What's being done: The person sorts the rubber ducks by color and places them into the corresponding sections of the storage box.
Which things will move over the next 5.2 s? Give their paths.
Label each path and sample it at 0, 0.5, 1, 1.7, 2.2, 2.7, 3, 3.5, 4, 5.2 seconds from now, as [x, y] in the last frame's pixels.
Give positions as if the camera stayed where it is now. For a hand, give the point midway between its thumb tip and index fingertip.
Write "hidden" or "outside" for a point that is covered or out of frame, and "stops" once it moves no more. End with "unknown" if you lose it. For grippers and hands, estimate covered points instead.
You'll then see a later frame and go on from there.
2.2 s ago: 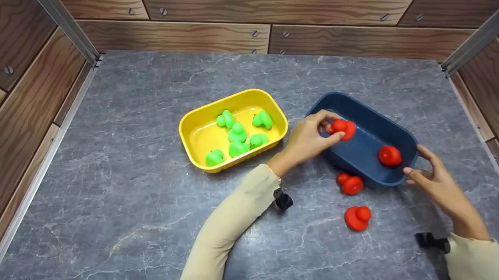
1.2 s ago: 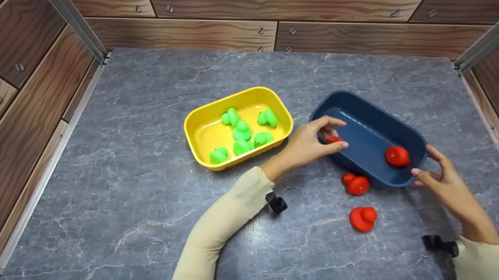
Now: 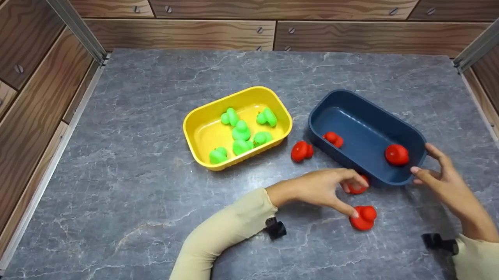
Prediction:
red rubber duck: [363, 218] [363, 218] [363, 218] [364, 218] [364, 218] [373, 224] [385, 224] [389, 206] [385, 171] [369, 135]
left hand: [365, 202] [368, 214] [370, 219] [369, 221] [367, 221] [377, 225] [387, 224] [392, 207] [388, 175] [373, 139]

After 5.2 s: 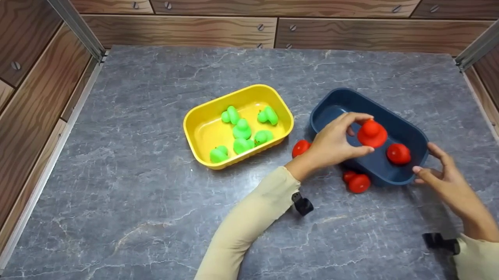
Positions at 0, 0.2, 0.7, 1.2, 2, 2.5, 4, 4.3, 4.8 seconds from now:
red rubber duck: [372, 134] [371, 133] [370, 133] [370, 131] [381, 159] stops
left hand: [376, 138] [375, 137] [375, 137] [373, 136] [379, 145] [371, 164] [358, 185] stops

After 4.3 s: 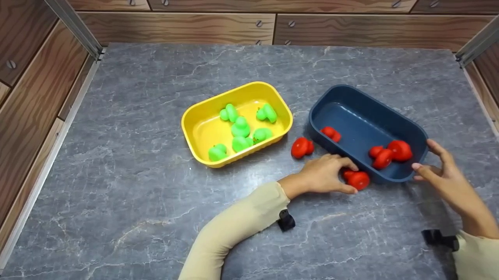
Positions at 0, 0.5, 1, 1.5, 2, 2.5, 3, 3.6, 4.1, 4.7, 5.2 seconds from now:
red rubber duck: [357, 180] [357, 181] [359, 188] [378, 189] [388, 173] [383, 152] [375, 130] [378, 124] [368, 128] [338, 115] [338, 115]
left hand: [360, 185] [360, 184] [360, 190] [376, 191] [387, 177] [382, 157] [377, 137] [379, 131] [381, 128] [378, 128] [360, 132]

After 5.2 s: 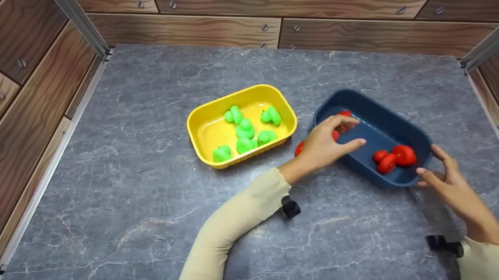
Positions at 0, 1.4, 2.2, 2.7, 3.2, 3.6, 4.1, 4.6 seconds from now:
red rubber duck: [300, 149] [300, 149] [308, 154] [310, 156] [327, 161] [343, 163] [362, 165] [376, 152]
left hand: [365, 136] [327, 155] [316, 159] [318, 160] [333, 165] [348, 168] [365, 169] [378, 157]

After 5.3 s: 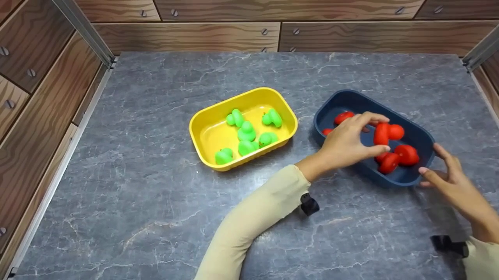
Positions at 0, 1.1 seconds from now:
red rubber duck: [387, 133] [378, 125]
left hand: [391, 141] [383, 131]

